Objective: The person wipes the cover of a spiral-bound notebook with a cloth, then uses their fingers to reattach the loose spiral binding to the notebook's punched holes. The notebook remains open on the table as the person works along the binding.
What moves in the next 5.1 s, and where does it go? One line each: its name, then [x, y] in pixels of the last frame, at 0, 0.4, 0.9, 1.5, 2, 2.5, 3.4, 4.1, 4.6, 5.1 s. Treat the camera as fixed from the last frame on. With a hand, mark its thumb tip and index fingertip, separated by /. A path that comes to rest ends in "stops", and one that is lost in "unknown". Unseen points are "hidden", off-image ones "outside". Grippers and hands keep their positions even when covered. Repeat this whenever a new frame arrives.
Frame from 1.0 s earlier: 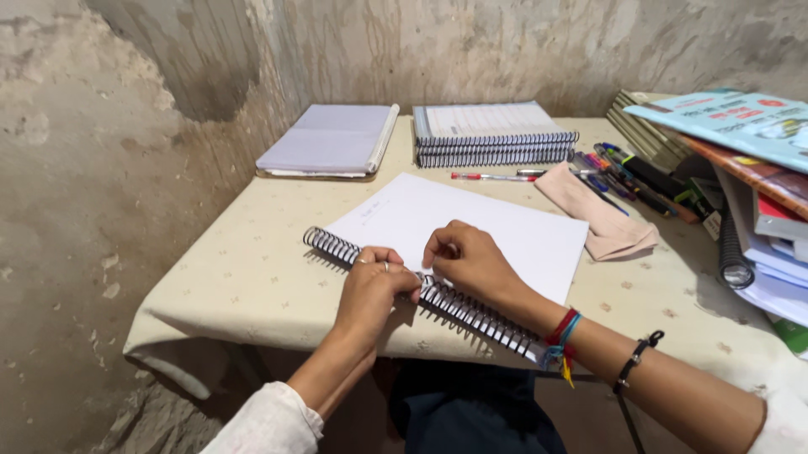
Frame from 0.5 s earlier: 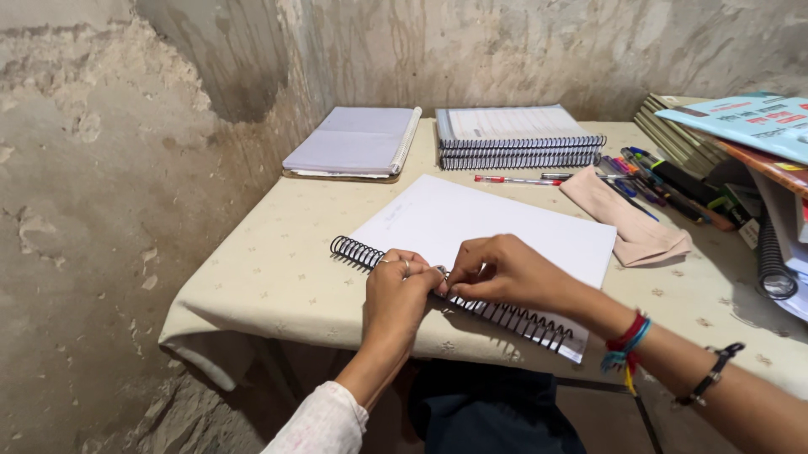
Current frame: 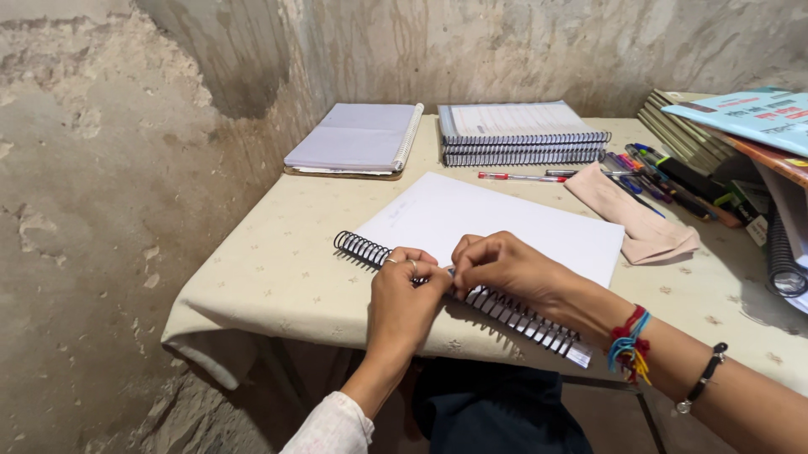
left hand: [445, 273]/[443, 282] [443, 275]/[445, 285] [458, 279]/[454, 273] [468, 283]/[462, 270] [473, 287]/[462, 283] [453, 279]/[446, 279] [462, 288]/[456, 283] [463, 283]/[464, 271] [460, 286]/[456, 285] [442, 294]/[445, 280]
right hand: [460, 286]/[465, 292] [453, 275]/[466, 291] [470, 253]/[479, 275] [475, 250]/[482, 269] [471, 258]/[473, 275] [474, 292]/[461, 283] [475, 256]/[475, 263] [477, 266]/[486, 275] [475, 276]/[473, 271] [470, 306]/[468, 302]

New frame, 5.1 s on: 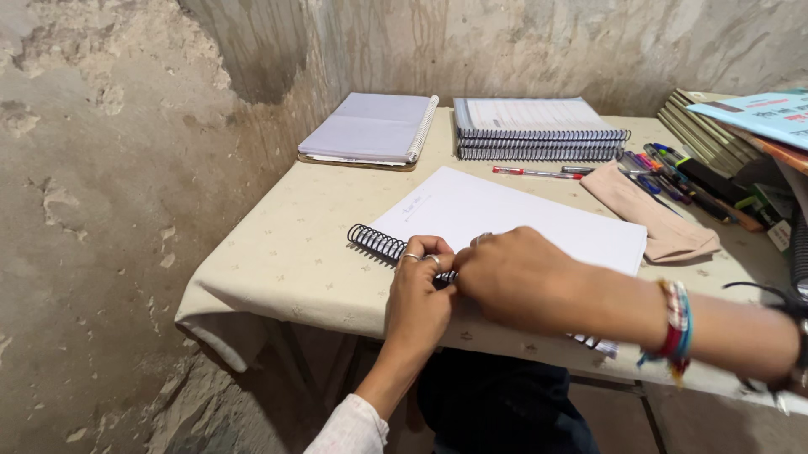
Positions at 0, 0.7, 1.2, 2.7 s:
left hand: [459, 283]/[463, 270] [491, 284]/[485, 274] [484, 285]/[481, 276] [486, 284]/[480, 282]
right hand: [487, 296]/[485, 292] [502, 267]/[502, 284] [504, 297]/[501, 286] [507, 304]/[497, 291]

